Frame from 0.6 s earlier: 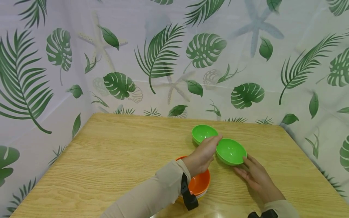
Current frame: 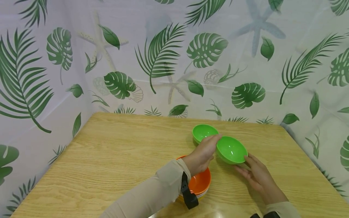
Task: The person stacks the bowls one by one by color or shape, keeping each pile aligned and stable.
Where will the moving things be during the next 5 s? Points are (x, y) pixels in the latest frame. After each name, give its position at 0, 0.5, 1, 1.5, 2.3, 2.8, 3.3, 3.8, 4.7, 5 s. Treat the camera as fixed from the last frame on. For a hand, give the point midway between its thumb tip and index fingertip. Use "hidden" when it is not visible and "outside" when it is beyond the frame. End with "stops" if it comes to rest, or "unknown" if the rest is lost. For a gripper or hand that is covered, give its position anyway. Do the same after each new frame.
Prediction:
green plastic bowl: (232, 150) (231, 148) (230, 149) (227, 150) (228, 145) (225, 144) (218, 145) (206, 149) (195, 164) (193, 166)
left hand: (223, 133) (218, 131) (218, 134) (218, 137) (219, 132) (216, 132) (211, 136) (197, 139) (190, 154) (189, 157)
right hand: (244, 150) (240, 145) (239, 147) (237, 149) (238, 147) (236, 147) (230, 146) (218, 149) (208, 160) (206, 163)

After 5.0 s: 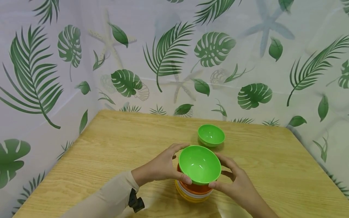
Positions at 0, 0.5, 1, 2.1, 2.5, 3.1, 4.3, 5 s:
green plastic bowl: (200, 165) (198, 170) (198, 172) stops
left hand: (196, 156) (194, 161) (194, 163) (194, 163) (192, 163) (180, 132) (173, 127) (174, 130)
right hand: (213, 162) (211, 166) (210, 169) (211, 169) (212, 166) (229, 153) (233, 140) (224, 138)

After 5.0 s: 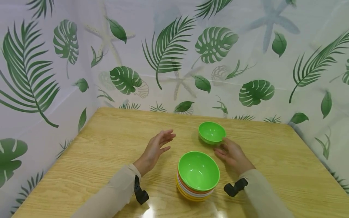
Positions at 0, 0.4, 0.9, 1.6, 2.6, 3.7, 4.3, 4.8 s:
green plastic bowl: (212, 133) (212, 133) (212, 133) (214, 130) (196, 135) (188, 133) (194, 129) (199, 134)
left hand: (175, 128) (176, 130) (178, 132) (178, 130) (181, 128) (179, 125) (187, 128) (190, 129)
right hand: (225, 135) (222, 136) (223, 136) (225, 134) (212, 135) (204, 133) (210, 132) (216, 135)

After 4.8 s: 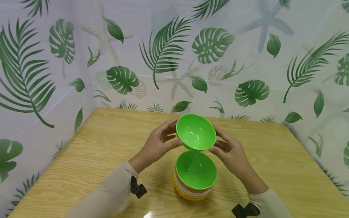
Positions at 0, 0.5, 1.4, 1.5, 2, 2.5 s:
green plastic bowl: (196, 133) (199, 146) (198, 163) (198, 165) stops
left hand: (187, 128) (189, 138) (192, 154) (191, 155) (190, 158) (190, 158)
right hand: (213, 134) (214, 145) (214, 161) (213, 162) stops

